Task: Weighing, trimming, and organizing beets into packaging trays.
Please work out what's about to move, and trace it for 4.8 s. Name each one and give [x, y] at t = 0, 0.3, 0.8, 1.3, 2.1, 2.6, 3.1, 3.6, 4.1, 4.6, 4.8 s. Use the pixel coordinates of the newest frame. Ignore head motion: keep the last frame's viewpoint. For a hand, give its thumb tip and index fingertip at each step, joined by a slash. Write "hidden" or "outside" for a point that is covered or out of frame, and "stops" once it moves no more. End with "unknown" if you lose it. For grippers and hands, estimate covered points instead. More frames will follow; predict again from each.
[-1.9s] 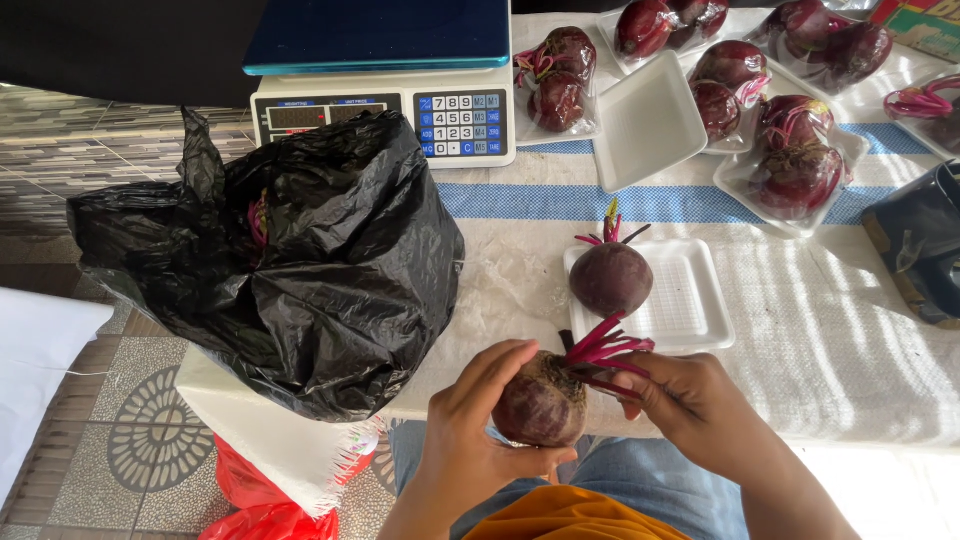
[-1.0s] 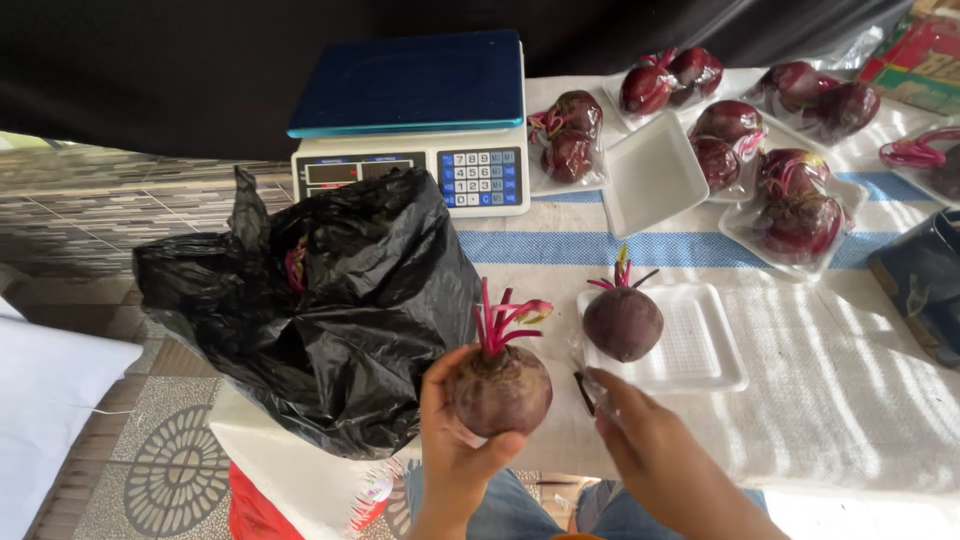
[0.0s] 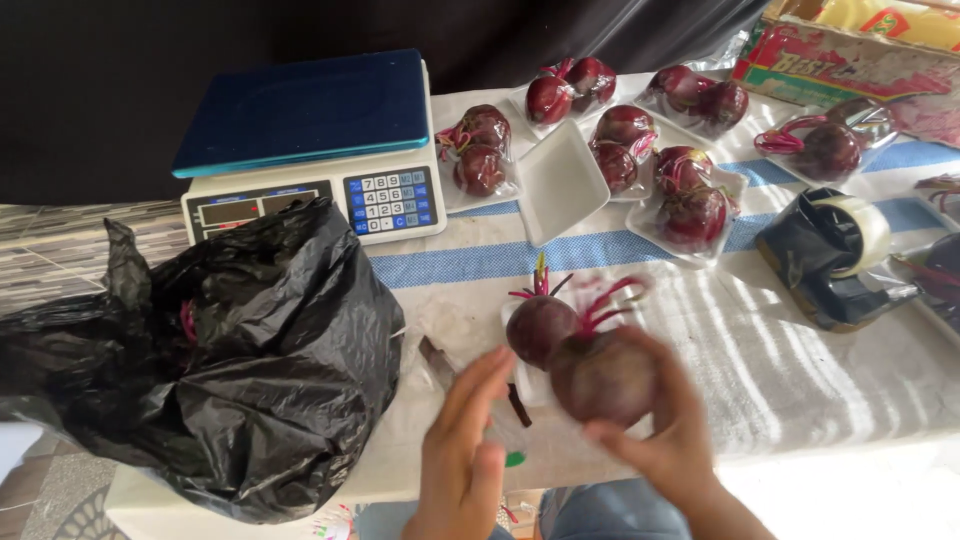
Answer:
beet with pink stems: [605, 376] [639, 344] [602, 330] [628, 321] stops
beet with yellow-green sprout: [542, 330] [549, 329] [448, 379] [408, 407] [427, 445] [447, 468] [454, 474] [461, 476] [452, 473] [444, 461] [435, 454]
green and clear utility knife: [468, 399] [468, 399] [468, 399] [469, 417] [541, 445] [521, 447] [522, 446] [523, 447] [520, 449] [512, 431] [504, 434]
left hand: [496, 439]/[510, 354] [570, 368]/[528, 293] [486, 422]/[417, 339] [382, 451]/[375, 356] [405, 491]/[417, 388] [455, 523]/[425, 417] [458, 531]/[437, 418] [478, 530]/[444, 426] [454, 520]/[438, 415] [451, 497]/[430, 405] [440, 486]/[420, 400]
right hand: [587, 430]/[618, 331] [615, 376]/[668, 313] [581, 366]/[610, 302] [493, 417]/[487, 394] [563, 457]/[523, 416] [542, 456]/[506, 417] [536, 454]/[506, 415] [532, 453]/[506, 429] [522, 454]/[509, 430] [509, 441]/[499, 398] [510, 441]/[492, 403]

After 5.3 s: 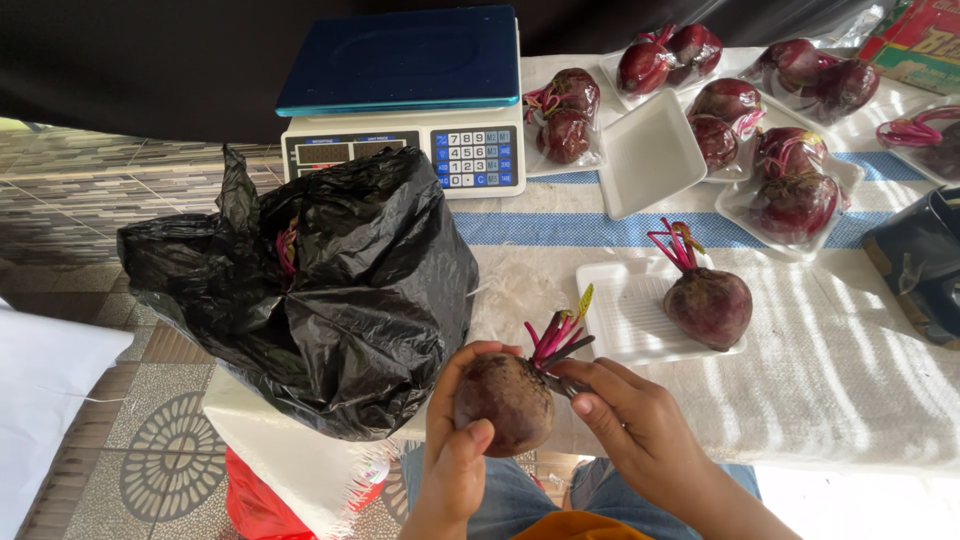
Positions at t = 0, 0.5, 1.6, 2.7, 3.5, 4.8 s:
beet with pink stems: [708, 306] [708, 306] [708, 306] [708, 306] [710, 310] [868, 353]
beet with yellow-green sprout: [502, 403] [515, 406] [456, 405] [531, 375] [642, 327] [762, 347]
green and clear utility knife: [578, 391] [578, 388] [532, 344] [576, 403] stops
white ribbed foam tray: [658, 309] [658, 309] [658, 309] [658, 309] [658, 309] [806, 344]
left hand: [489, 427]/[498, 350] [501, 425]/[516, 354] [408, 426]/[449, 341] [539, 417]/[510, 322] [613, 326]/[573, 270] [729, 376]/[704, 297]
right hand: [580, 397]/[551, 367] [580, 398]/[558, 370] [530, 358]/[533, 305] [593, 354]/[590, 340] [748, 317]/[763, 272] [857, 386]/[897, 325]

